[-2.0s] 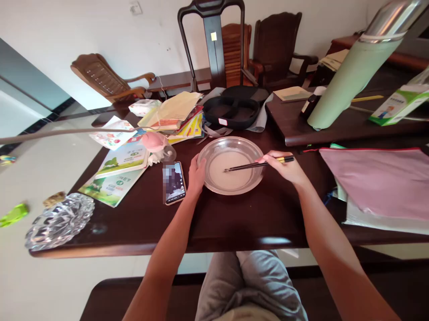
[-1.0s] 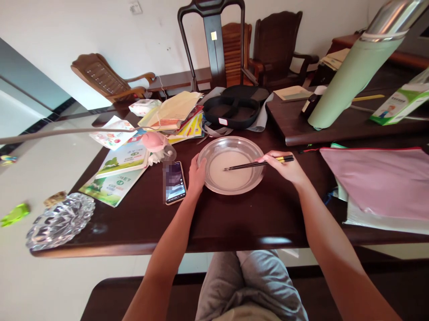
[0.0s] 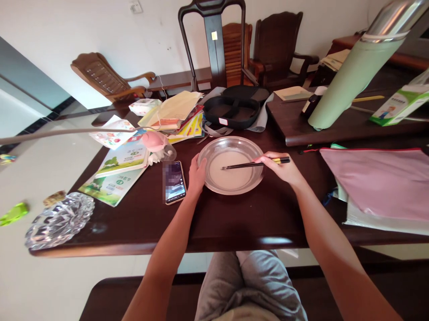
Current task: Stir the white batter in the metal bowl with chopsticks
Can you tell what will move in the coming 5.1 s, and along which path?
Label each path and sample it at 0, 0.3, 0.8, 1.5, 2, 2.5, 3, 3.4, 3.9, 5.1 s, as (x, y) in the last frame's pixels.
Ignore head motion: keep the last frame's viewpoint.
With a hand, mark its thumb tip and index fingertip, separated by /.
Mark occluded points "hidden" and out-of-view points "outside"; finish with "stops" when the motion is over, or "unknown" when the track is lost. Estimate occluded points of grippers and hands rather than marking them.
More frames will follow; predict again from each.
pair of black chopsticks with gold bands: (256, 164) (268, 166) (272, 165) (256, 165) (256, 166) (256, 165) (258, 166) (270, 166) (271, 166) (256, 164)
right hand: (259, 158)/(255, 163) (272, 151)/(268, 163) (276, 149)/(271, 163) (259, 159)/(255, 164) (259, 160)/(256, 166) (259, 159)/(256, 165) (260, 158)/(257, 165) (273, 151)/(270, 163) (274, 149)/(271, 163) (257, 160)/(255, 165)

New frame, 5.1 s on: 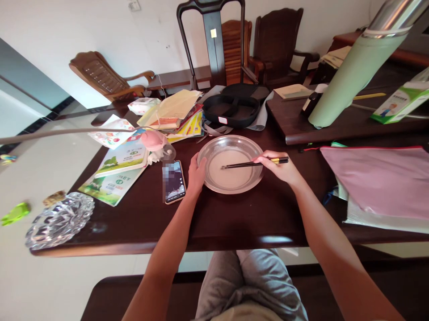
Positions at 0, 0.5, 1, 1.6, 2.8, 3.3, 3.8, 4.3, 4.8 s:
pair of black chopsticks with gold bands: (255, 163) (255, 162) (255, 164) (260, 160) (267, 165) stops
right hand: (257, 159)/(255, 164) (257, 157)/(254, 162) (258, 158)/(256, 164) (262, 153)/(259, 159) (270, 150)/(267, 162) stops

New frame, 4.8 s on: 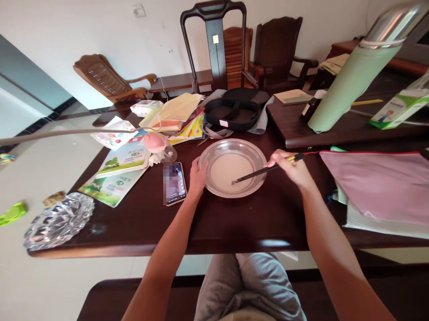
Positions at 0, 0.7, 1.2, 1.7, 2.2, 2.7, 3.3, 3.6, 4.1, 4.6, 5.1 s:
pair of black chopsticks with gold bands: (268, 169) (261, 164) (265, 163) (270, 161) (273, 163) (274, 162) (275, 166) (261, 165) (266, 163) (272, 162) (275, 163)

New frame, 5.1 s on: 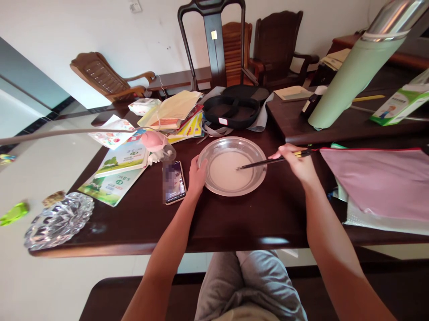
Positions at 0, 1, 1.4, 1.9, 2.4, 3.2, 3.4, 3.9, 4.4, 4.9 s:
pair of black chopsticks with gold bands: (274, 160) (277, 162) (270, 160) (271, 160) (275, 160) (255, 166) (276, 160) stops
right hand: (277, 147)/(271, 159) (279, 146)/(275, 160) (272, 150)/(268, 159) (274, 149)/(269, 159) (277, 147)/(272, 158) (258, 160)/(255, 165) (278, 147)/(273, 158) (276, 148)/(271, 159) stops

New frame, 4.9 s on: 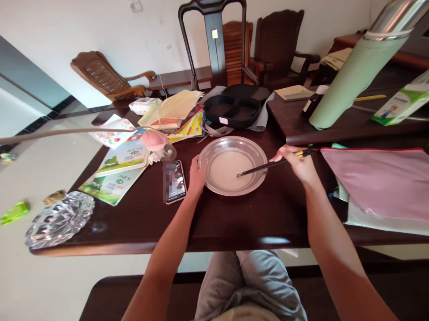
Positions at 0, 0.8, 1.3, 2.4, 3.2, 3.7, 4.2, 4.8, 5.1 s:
pair of black chopsticks with gold bands: (275, 163) (259, 163) (261, 161) (275, 160) (261, 162) (266, 161) (269, 160) (275, 163) (259, 162)
right hand: (276, 148)/(273, 162) (262, 157)/(258, 162) (263, 155)/(260, 160) (278, 147)/(273, 160) (265, 154)/(261, 161) (269, 151)/(265, 160) (271, 149)/(268, 159) (277, 148)/(274, 161) (263, 155)/(260, 161)

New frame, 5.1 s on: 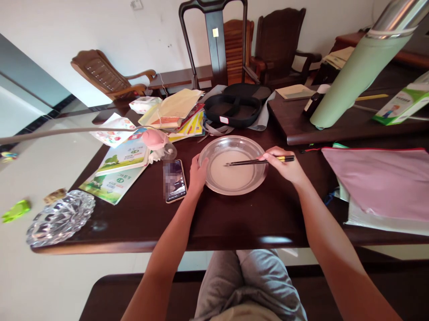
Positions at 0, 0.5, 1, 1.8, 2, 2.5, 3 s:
pair of black chopsticks with gold bands: (260, 161) (263, 160) (264, 159) (257, 165) (271, 158) (274, 158) (276, 159)
right hand: (264, 154)/(260, 161) (266, 152)/(262, 159) (267, 152)/(263, 159) (262, 158)/(258, 165) (274, 148)/(269, 157) stops

